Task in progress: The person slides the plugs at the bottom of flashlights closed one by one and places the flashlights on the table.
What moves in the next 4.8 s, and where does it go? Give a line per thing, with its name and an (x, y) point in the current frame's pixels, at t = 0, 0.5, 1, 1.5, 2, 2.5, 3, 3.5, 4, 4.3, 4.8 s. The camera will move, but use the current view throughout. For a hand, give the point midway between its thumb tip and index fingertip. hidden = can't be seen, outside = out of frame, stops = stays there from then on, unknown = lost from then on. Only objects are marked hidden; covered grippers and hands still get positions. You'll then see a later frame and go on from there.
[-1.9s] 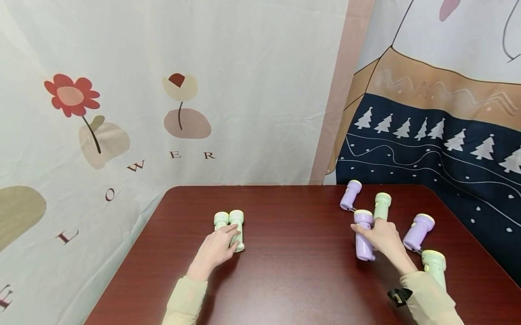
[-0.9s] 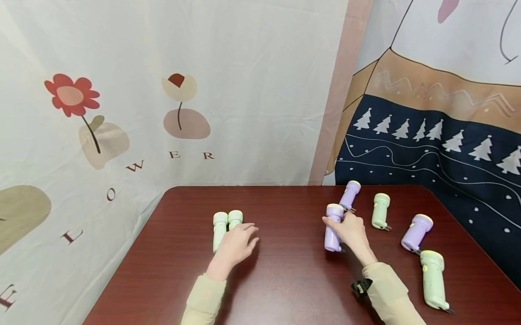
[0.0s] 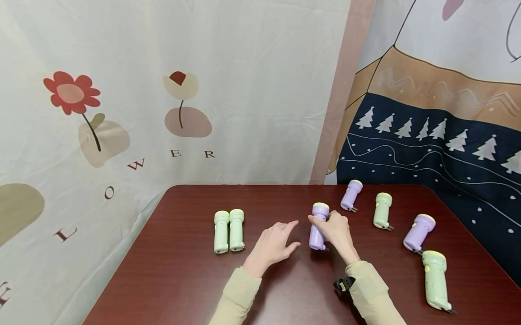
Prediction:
left hand: (291, 233) (303, 238) (305, 238) (305, 239) (302, 239) (301, 237) stops

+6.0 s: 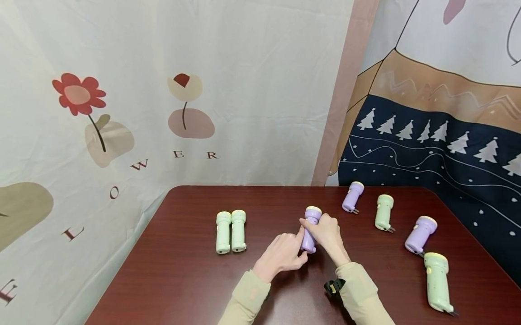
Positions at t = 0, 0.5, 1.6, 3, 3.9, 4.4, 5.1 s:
purple flashlight: (310, 229) (309, 229) (307, 230) (270, 226) (254, 229) stops
left hand: (297, 240) (297, 241) (297, 243) (237, 244) (236, 244) (236, 243) (247, 242)
right hand: (303, 222) (303, 223) (301, 223) (260, 220) (243, 223) (243, 223) (266, 215)

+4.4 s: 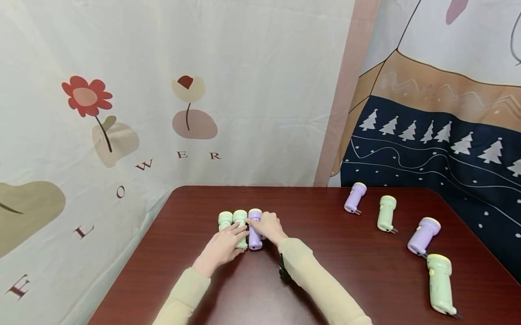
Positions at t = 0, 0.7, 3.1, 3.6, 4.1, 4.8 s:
light green flashlight: (440, 283) (440, 283) hidden hidden (429, 269) (417, 254)
left hand: (238, 243) (248, 242) stops
right hand: (245, 223) (268, 215) unknown

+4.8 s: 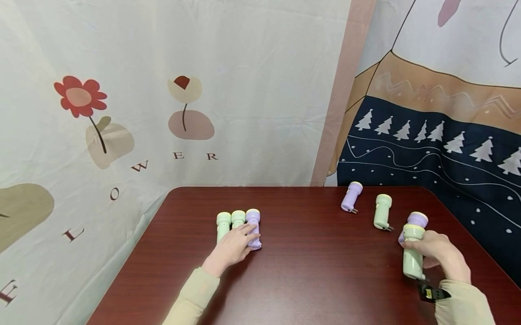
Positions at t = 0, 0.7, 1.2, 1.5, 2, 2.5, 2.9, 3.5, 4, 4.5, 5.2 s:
light green flashlight: (414, 251) (389, 238) (370, 231) (362, 229) (351, 226) (342, 225) (335, 225) (326, 224) (322, 223) (319, 223) (317, 223)
left hand: (248, 243) (250, 242) (255, 240) (259, 239) (269, 234) (283, 235) (292, 236) (302, 237) stops
right hand: (406, 247) (382, 234) (364, 228) (357, 226) (344, 224) (335, 221) (329, 219) (320, 220) (315, 220) (312, 220) (310, 219)

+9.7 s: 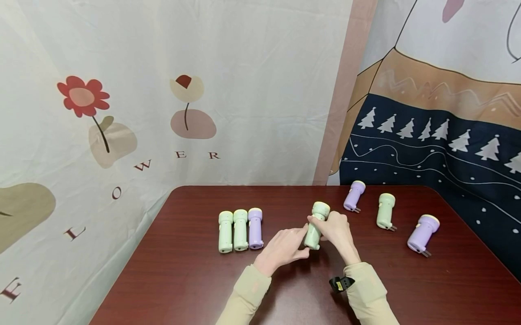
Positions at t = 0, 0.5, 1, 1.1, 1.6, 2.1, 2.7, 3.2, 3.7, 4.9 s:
light green flashlight: (317, 226) (314, 227) (315, 227) (312, 227) (287, 224) (272, 225) stops
left hand: (301, 243) (297, 240) (260, 236) (257, 237) stops
right hand: (309, 221) (306, 222) (305, 223) (303, 223) (279, 219) (262, 221) (260, 224) (259, 225) (259, 225) (319, 211)

